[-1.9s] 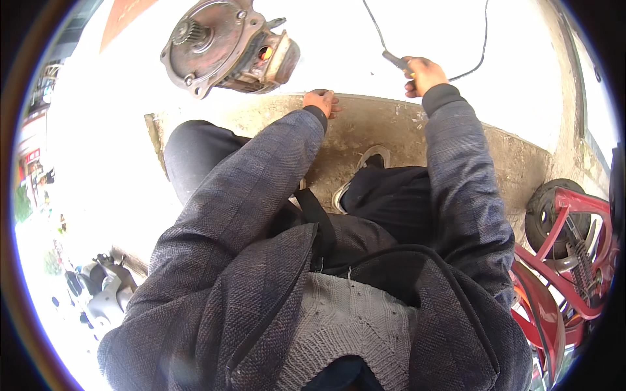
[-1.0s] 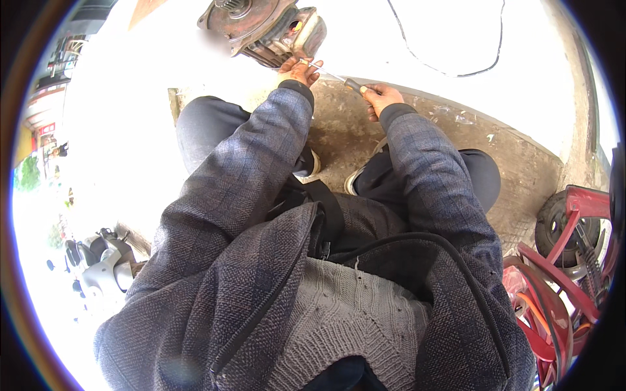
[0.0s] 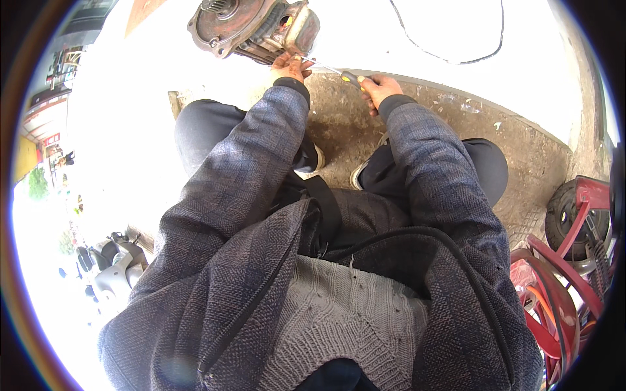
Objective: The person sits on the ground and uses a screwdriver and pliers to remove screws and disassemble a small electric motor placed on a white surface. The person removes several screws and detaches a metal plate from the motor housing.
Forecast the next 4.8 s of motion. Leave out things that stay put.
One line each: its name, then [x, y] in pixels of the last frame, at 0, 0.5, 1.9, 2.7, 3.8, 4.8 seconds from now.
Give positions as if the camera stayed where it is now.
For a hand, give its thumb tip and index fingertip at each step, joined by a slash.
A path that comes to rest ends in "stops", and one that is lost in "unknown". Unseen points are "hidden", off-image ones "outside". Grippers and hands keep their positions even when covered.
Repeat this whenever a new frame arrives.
left hand: [298, 57]/[290, 53] [299, 57]/[287, 54] [306, 56]/[297, 54] [286, 58]/[287, 54] [299, 56]/[292, 53] [298, 52]/[289, 53]
right hand: [359, 78]/[363, 88] [357, 81]/[362, 89] [370, 65]/[373, 64] [380, 64]/[371, 73] [383, 64]/[375, 67] [380, 68]/[374, 68]

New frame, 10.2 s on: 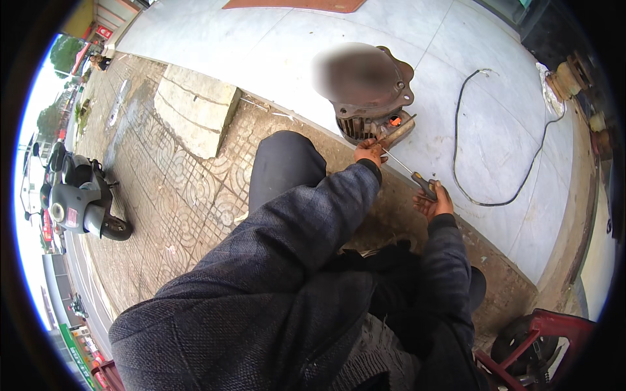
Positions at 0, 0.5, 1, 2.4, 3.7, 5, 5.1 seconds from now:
screwdriver with dark gray and yellow handle: [418, 178] [421, 182] [478, 193] [430, 174] [412, 171] [420, 166] [424, 164]
left hand: [380, 144]/[374, 140] [379, 141]/[376, 139] [414, 175]/[411, 175] [425, 147]/[422, 149] [407, 148]/[406, 150] [410, 146]/[408, 149] [412, 144]/[409, 148]
right hand: [435, 186]/[430, 183] [433, 188]/[434, 185] [491, 196]/[490, 198] [433, 184]/[434, 185] [415, 181]/[419, 180] [425, 174]/[422, 176] [426, 174]/[430, 171]

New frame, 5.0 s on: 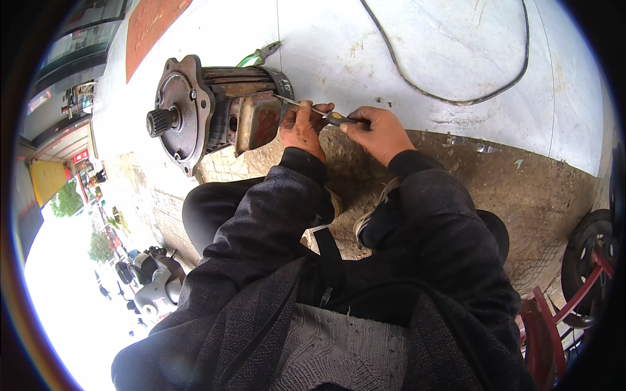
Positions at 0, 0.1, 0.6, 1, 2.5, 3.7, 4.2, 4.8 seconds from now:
screwdriver with dark gray and yellow handle: [335, 118] [332, 117] [322, 117] [322, 117] [336, 120] [334, 117] stops
left hand: [305, 103]/[309, 107] [303, 102]/[309, 104] [296, 103]/[305, 101] [297, 102]/[307, 100] [307, 103]/[311, 108] [273, 89]/[263, 87] [275, 91]/[264, 89] [272, 86]/[267, 88]

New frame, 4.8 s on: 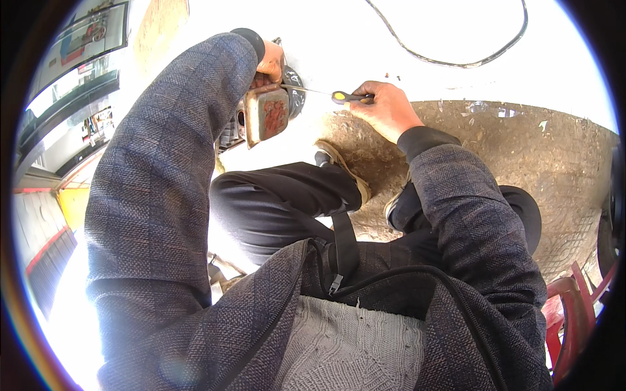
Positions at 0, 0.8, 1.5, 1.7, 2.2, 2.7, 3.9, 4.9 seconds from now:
screwdriver with dark gray and yellow handle: [340, 97] [341, 97] [346, 90] [348, 88] [350, 91] [347, 86] [344, 78] [350, 82]
left hand: [276, 80]/[273, 82] [277, 82]/[281, 83] [278, 83]/[283, 82] [280, 85]/[285, 82] [280, 82]/[282, 80] [278, 81]/[286, 76] unknown
right hand: [351, 107]/[358, 101] [353, 107]/[360, 101] [355, 98]/[361, 93] [367, 80]/[367, 88] [374, 78]/[372, 87] [373, 80]/[370, 78] [377, 66]/[367, 68] [375, 77]/[371, 72]

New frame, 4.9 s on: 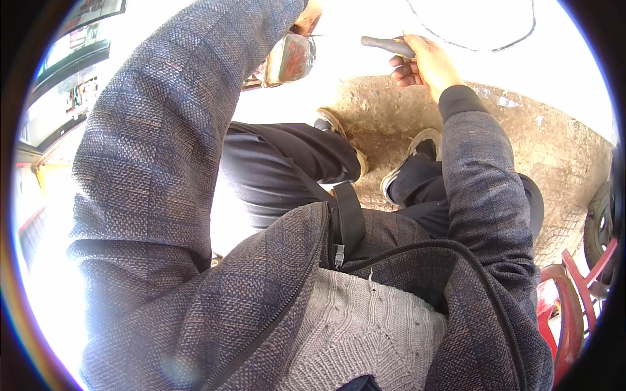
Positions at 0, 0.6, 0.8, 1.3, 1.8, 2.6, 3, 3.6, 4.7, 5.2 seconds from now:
screwdriver with dark gray and yellow handle: [372, 42] [373, 41] [373, 36] [375, 38] [374, 45] [455, 47] [377, 171] hidden hidden hidden
right hand: [400, 39]/[392, 37] [401, 37]/[393, 36] [408, 34]/[396, 31] [407, 34]/[398, 34] [402, 40]/[397, 43] [444, 54]/[445, 38] [345, 232]/[344, 216] [423, 146]/[426, 134] [412, 125]/[413, 128] [410, 131]/[416, 127]

